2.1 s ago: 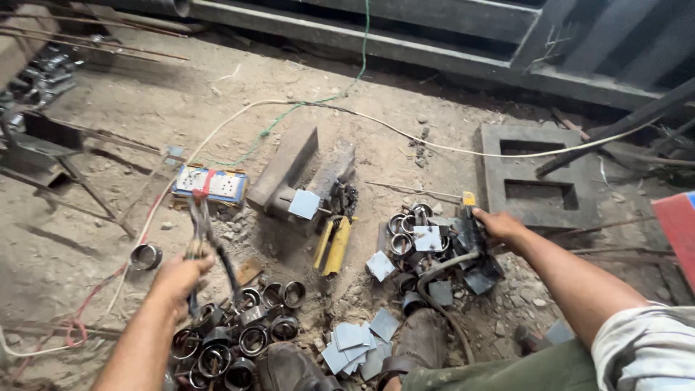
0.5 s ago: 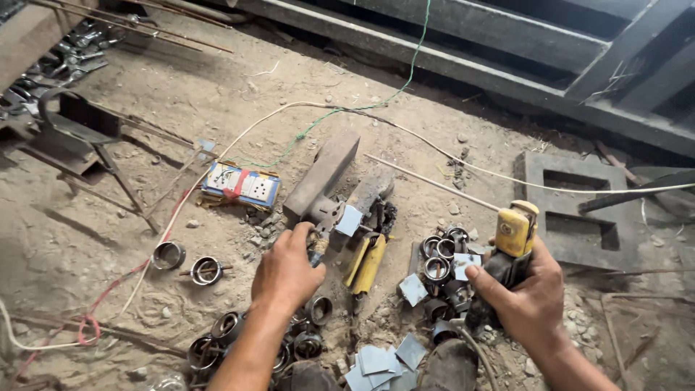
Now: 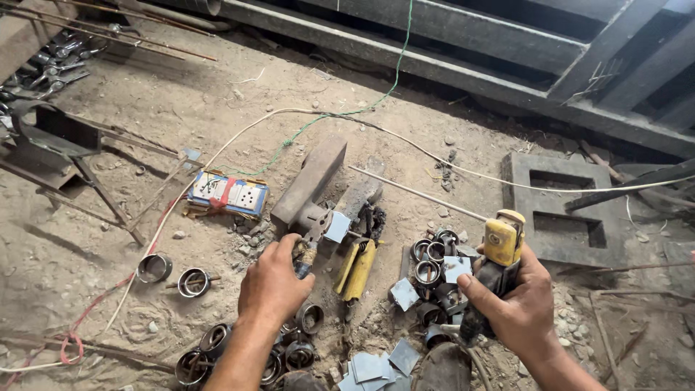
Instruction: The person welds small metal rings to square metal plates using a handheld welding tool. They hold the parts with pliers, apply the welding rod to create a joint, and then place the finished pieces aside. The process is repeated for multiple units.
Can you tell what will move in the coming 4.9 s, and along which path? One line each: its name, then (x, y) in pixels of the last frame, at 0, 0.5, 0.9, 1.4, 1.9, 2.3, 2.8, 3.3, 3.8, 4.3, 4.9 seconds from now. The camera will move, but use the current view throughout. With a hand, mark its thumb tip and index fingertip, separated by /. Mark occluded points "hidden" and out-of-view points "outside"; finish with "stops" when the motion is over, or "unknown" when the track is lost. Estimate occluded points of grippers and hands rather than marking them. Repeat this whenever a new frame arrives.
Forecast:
yellow and black welding electrode holder with rod: (495, 269) (494, 271) (493, 269) (489, 275) (482, 285) (481, 289) (480, 286) (478, 286) (476, 286) (477, 281) (482, 281)
right hand: (465, 279)/(482, 254) (463, 280)/(483, 255) (463, 279)/(482, 255) (462, 284)/(479, 264) (452, 294)/(468, 263) (454, 301)/(467, 266) (454, 301)/(465, 263) (453, 300)/(465, 268) (450, 298)/(463, 267) (453, 295)/(463, 262) (449, 290)/(466, 267)

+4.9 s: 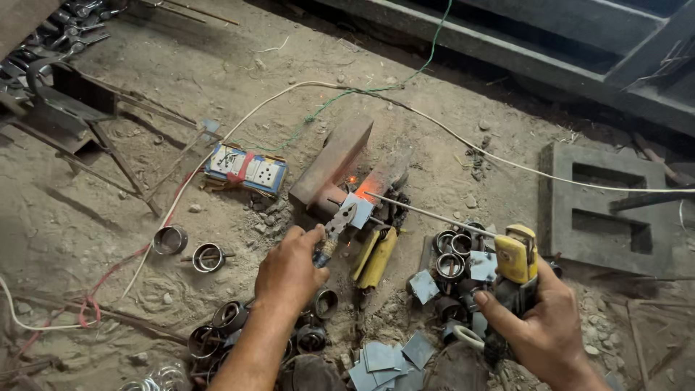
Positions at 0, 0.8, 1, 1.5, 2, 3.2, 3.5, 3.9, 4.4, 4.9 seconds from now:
yellow and black welding electrode holder with rod: (514, 287) (517, 287) (515, 288) (511, 287) (530, 287) (516, 282) (519, 285) (515, 286) (514, 284) (520, 285)
right hand: (476, 293)/(496, 270) (485, 298)/(504, 265) (482, 297)/(499, 265) (480, 298)/(494, 264) (491, 288)/(512, 271) (488, 297)/(504, 275) (488, 296)/(507, 272) (484, 298)/(500, 269) (484, 296)/(496, 265) (489, 295)/(505, 271)

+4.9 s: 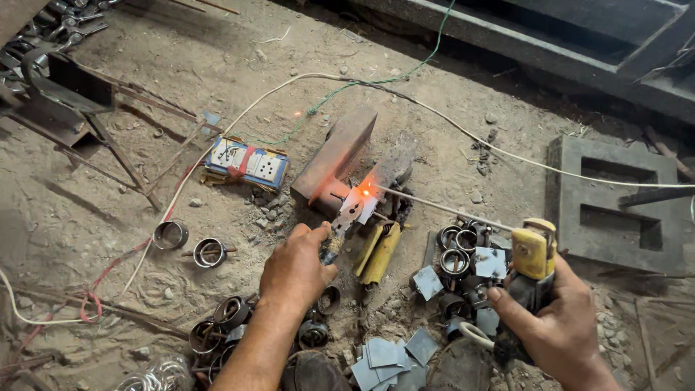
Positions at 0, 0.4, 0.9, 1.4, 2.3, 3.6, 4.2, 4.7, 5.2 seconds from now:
yellow and black welding electrode holder with rod: (528, 283) (520, 285) (546, 283) (530, 296) (502, 291) (503, 283) (494, 283) (501, 285) (494, 287)
right hand: (495, 294)/(513, 269) (485, 290)/(505, 271) (512, 291)/(532, 270) (500, 308)/(521, 279) (466, 298)/(487, 261) (472, 295)/(492, 265) (461, 295)/(482, 257) (468, 294)/(492, 264) (465, 299)/(481, 255)

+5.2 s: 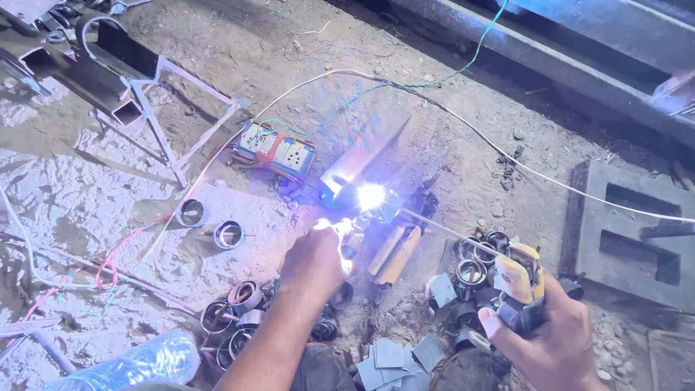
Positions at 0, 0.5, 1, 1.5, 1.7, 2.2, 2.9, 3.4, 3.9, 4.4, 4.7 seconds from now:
yellow and black welding electrode holder with rod: (519, 303) (526, 303) (520, 301) (545, 305) (538, 306) (526, 304) (529, 305) (549, 373) (513, 367) (515, 369) (523, 370)
left hand: (350, 262)/(347, 228) (351, 267)/(347, 225) (341, 261)/(337, 238) (351, 265)/(346, 225) (352, 268)/(347, 224) (357, 268)/(347, 226) (358, 268)/(348, 225) (359, 271)/(355, 234) (355, 274)/(352, 236) stops
right hand: (488, 311)/(508, 269) (494, 312)/(514, 277) (489, 309)/(512, 257) (506, 307)/(533, 278) (500, 311)/(525, 275) (494, 313)/(515, 274) (492, 309)/(513, 281) (510, 373)/(538, 357) (476, 364)/(502, 346) (477, 362)/(503, 327) (482, 367)/(510, 352)

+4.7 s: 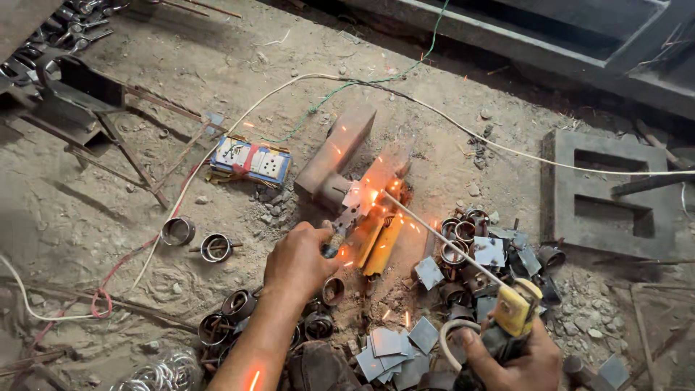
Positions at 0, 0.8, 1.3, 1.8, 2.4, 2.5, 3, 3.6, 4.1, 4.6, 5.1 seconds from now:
metal pliers with dark handles: (339, 232) (334, 228) (331, 217) (327, 224) (326, 224) (326, 224) (326, 224) (324, 225) (327, 222) (321, 219) (315, 212)
yellow and black welding electrode holder with rod: (505, 332) (492, 324) (506, 346) (473, 353) (469, 348) (472, 349) (471, 351) (468, 346) (500, 345) (501, 338) (516, 321)
left hand: (335, 263)/(328, 236) (332, 258)/(324, 233) (333, 255)/(321, 222) (329, 262)/(316, 223) (317, 242)/(311, 226) (321, 251)/(313, 222) (329, 261)/(316, 227) (302, 238)/(302, 233) (326, 257)/(316, 223) (320, 251)/(308, 215) (312, 244)/(298, 220)
right hand: (467, 336)/(492, 317) (457, 328)/(481, 308) (471, 349)/(494, 322) (443, 355)/(468, 313) (444, 362)/(464, 305) (448, 354)/(471, 307) (442, 351)/(463, 312) (442, 351)/(460, 309) (463, 341)/(489, 313) (463, 340)/(489, 312) (479, 325)/(500, 307)

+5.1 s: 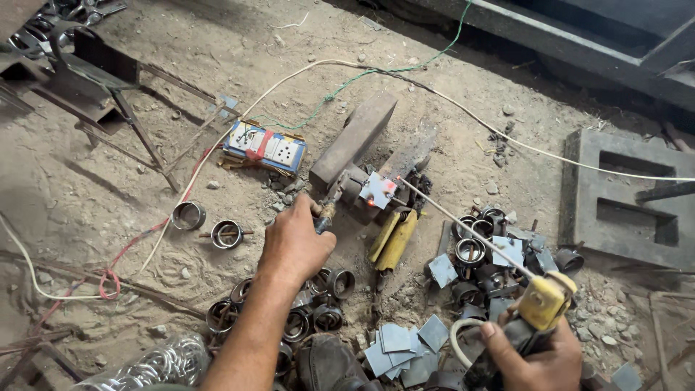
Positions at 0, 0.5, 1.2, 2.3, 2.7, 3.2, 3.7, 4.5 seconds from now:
metal pliers with dark handles: (329, 204) (322, 206) (336, 213) (387, 268) (390, 295) (398, 270) (393, 246) (440, 285)
yellow and black welding electrode holder with rod: (530, 326) (520, 316) (577, 238) (558, 233) stops
square metal plate with ring: (378, 190) (378, 190) (378, 190) (378, 190) (378, 190) (378, 190) (378, 190) (453, 243)
left hand: (324, 237)/(311, 211) (316, 235)/(309, 219) (330, 253)/(324, 243) (387, 289)/(392, 280) (393, 322)/(378, 312) (380, 337)/(350, 305) (333, 317)/(312, 277) (334, 321)/(312, 278)
right hand: (492, 328)/(514, 311) (512, 305)/(521, 293) (581, 209)/(577, 218) (493, 190)/(495, 195) (399, 288)/(391, 302) (403, 277)/(396, 272) (385, 253)/(380, 249) (432, 279)/(431, 276)

